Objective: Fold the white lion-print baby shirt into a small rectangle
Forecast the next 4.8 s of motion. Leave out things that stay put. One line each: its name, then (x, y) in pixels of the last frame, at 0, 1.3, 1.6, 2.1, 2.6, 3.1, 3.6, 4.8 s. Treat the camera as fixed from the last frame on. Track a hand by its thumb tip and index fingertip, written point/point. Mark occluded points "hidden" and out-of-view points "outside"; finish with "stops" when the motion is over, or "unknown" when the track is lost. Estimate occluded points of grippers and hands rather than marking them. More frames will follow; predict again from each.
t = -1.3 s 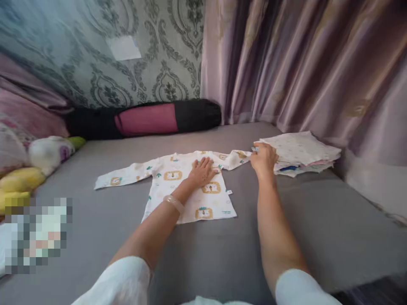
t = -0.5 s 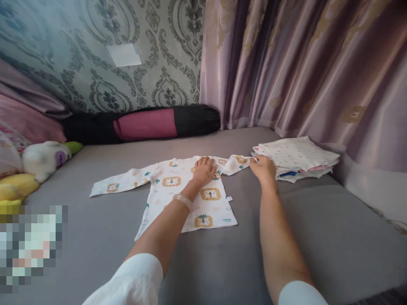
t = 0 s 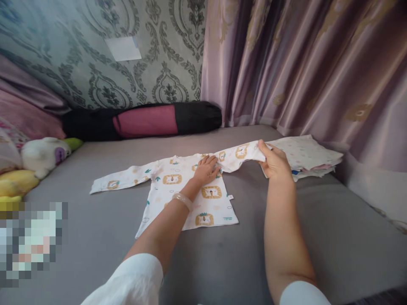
left hand: (219, 168)/(218, 159) (219, 169)/(221, 170) (218, 165)/(220, 165) (221, 167)/(218, 155) (211, 158)/(209, 153) (197, 160)/(202, 166) (185, 163)/(182, 162) (167, 166)/(170, 163)
right hand: (256, 139)/(258, 143) (242, 135)/(247, 138) (237, 135)/(242, 137) (233, 136)/(238, 134) (223, 144)/(226, 142) (197, 162)/(195, 160) (230, 149)/(229, 147) (201, 175)/(201, 166)

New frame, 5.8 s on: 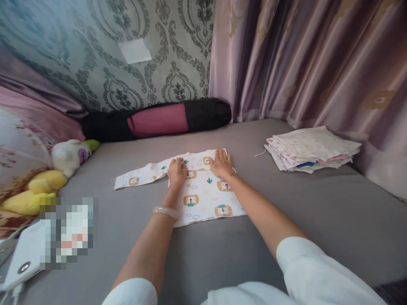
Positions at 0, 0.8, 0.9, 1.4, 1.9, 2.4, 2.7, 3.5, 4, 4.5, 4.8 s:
left hand: (183, 164)/(184, 159) (182, 166)/(184, 158) (183, 165)/(184, 157) (189, 165)/(192, 158) (194, 164)/(190, 156) (194, 164)/(191, 157) (195, 165)/(191, 158) (196, 165)/(191, 158) (160, 171)/(157, 165) (127, 178)/(121, 178) (127, 179)/(116, 182)
right hand: (210, 158)/(217, 151) (216, 156)/(224, 150) (213, 156)/(220, 149) (193, 166)/(192, 157) (199, 161)/(203, 152) (206, 157)/(209, 149) (209, 158)/(213, 149) (215, 156)/(221, 148) (186, 166)/(188, 158) (184, 165)/(185, 158) (175, 167)/(179, 158)

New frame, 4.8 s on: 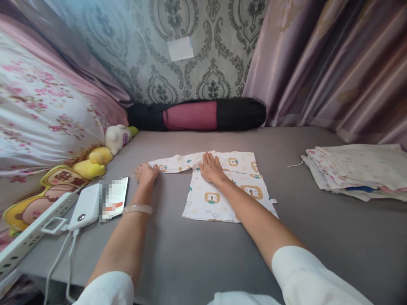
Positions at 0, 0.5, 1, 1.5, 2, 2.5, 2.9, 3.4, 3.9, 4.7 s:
left hand: (157, 165)/(148, 166) (157, 168)/(153, 168) (153, 145)/(147, 143) (158, 132)/(151, 130) (178, 125)/(176, 126) (203, 145)/(204, 145) (224, 154)/(228, 156) (201, 166)/(199, 156) (200, 168)/(202, 163) (220, 166)/(220, 156)
right hand: (200, 163)/(204, 154) (200, 159)/(201, 155) (196, 161)/(199, 153) (192, 160)/(196, 154) (198, 156)/(201, 149) (231, 154)/(224, 154) (238, 151)/(225, 155) (237, 158)/(237, 153) (247, 158)/(247, 152) (231, 162)/(230, 155)

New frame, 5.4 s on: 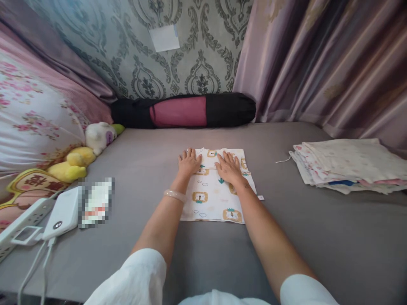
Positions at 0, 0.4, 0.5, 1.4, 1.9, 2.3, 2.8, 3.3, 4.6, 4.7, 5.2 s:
left hand: (200, 156)/(195, 150) (195, 157)/(193, 151) (197, 156)/(194, 150) (210, 157)/(210, 150) (208, 160)/(209, 153) (208, 159)/(204, 152) (204, 158)/(198, 152) (201, 156)/(193, 150) (205, 188)/(204, 174) (208, 196)/(207, 181) (212, 225)/(215, 219)
right hand: (217, 163)/(218, 155) (217, 163)/(218, 155) (217, 163)/(218, 155) (216, 162)/(215, 153) (213, 163)/(211, 155) (216, 162)/(217, 154) (220, 161)/(223, 153) (225, 159)/(231, 152) (224, 186)/(224, 174) (223, 196)/(221, 180) (221, 213)/(216, 196)

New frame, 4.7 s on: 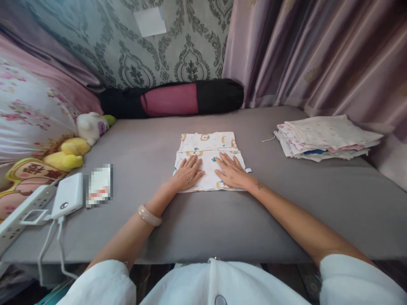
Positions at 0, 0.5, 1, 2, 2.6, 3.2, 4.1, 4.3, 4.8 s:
white lion-print baby shirt: (209, 161) (209, 160) (209, 160) (210, 158) (210, 160) (210, 154) (210, 147) stops
left hand: (203, 172)/(202, 160) (208, 193)/(210, 189) (206, 186)/(207, 188) (178, 184)/(187, 180) (176, 176)/(178, 176) (179, 150)/(179, 149) (182, 137)/(182, 137) stops
right hand: (216, 171)/(215, 159) (215, 185)/(211, 172) (214, 189)/(210, 186) (255, 183)/(238, 179) (250, 173)/(242, 175) (243, 150)/(242, 152) (238, 136)/(238, 138) stops

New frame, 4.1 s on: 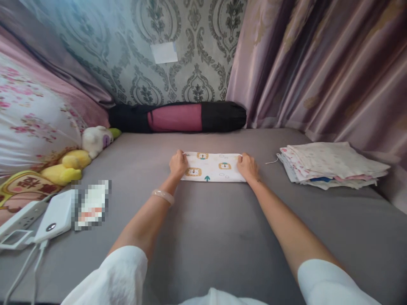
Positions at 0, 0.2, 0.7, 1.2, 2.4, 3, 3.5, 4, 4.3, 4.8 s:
left hand: (184, 155)/(184, 154) (184, 155)/(184, 154) (183, 156)/(181, 153) (209, 163)/(210, 155) (207, 164)/(205, 157) (209, 164)/(206, 157) (204, 162)/(197, 156) (200, 161)/(191, 155) (199, 162)/(190, 157) (192, 161)/(184, 156)
right hand: (240, 157)/(240, 158) (240, 156)/(240, 158) (241, 157)/(242, 158) (213, 162)/(212, 155) (210, 166)/(209, 158) (215, 165)/(215, 157) (218, 164)/(223, 155) (222, 162)/(229, 155) (221, 163)/(229, 156) (227, 162)/(234, 156)

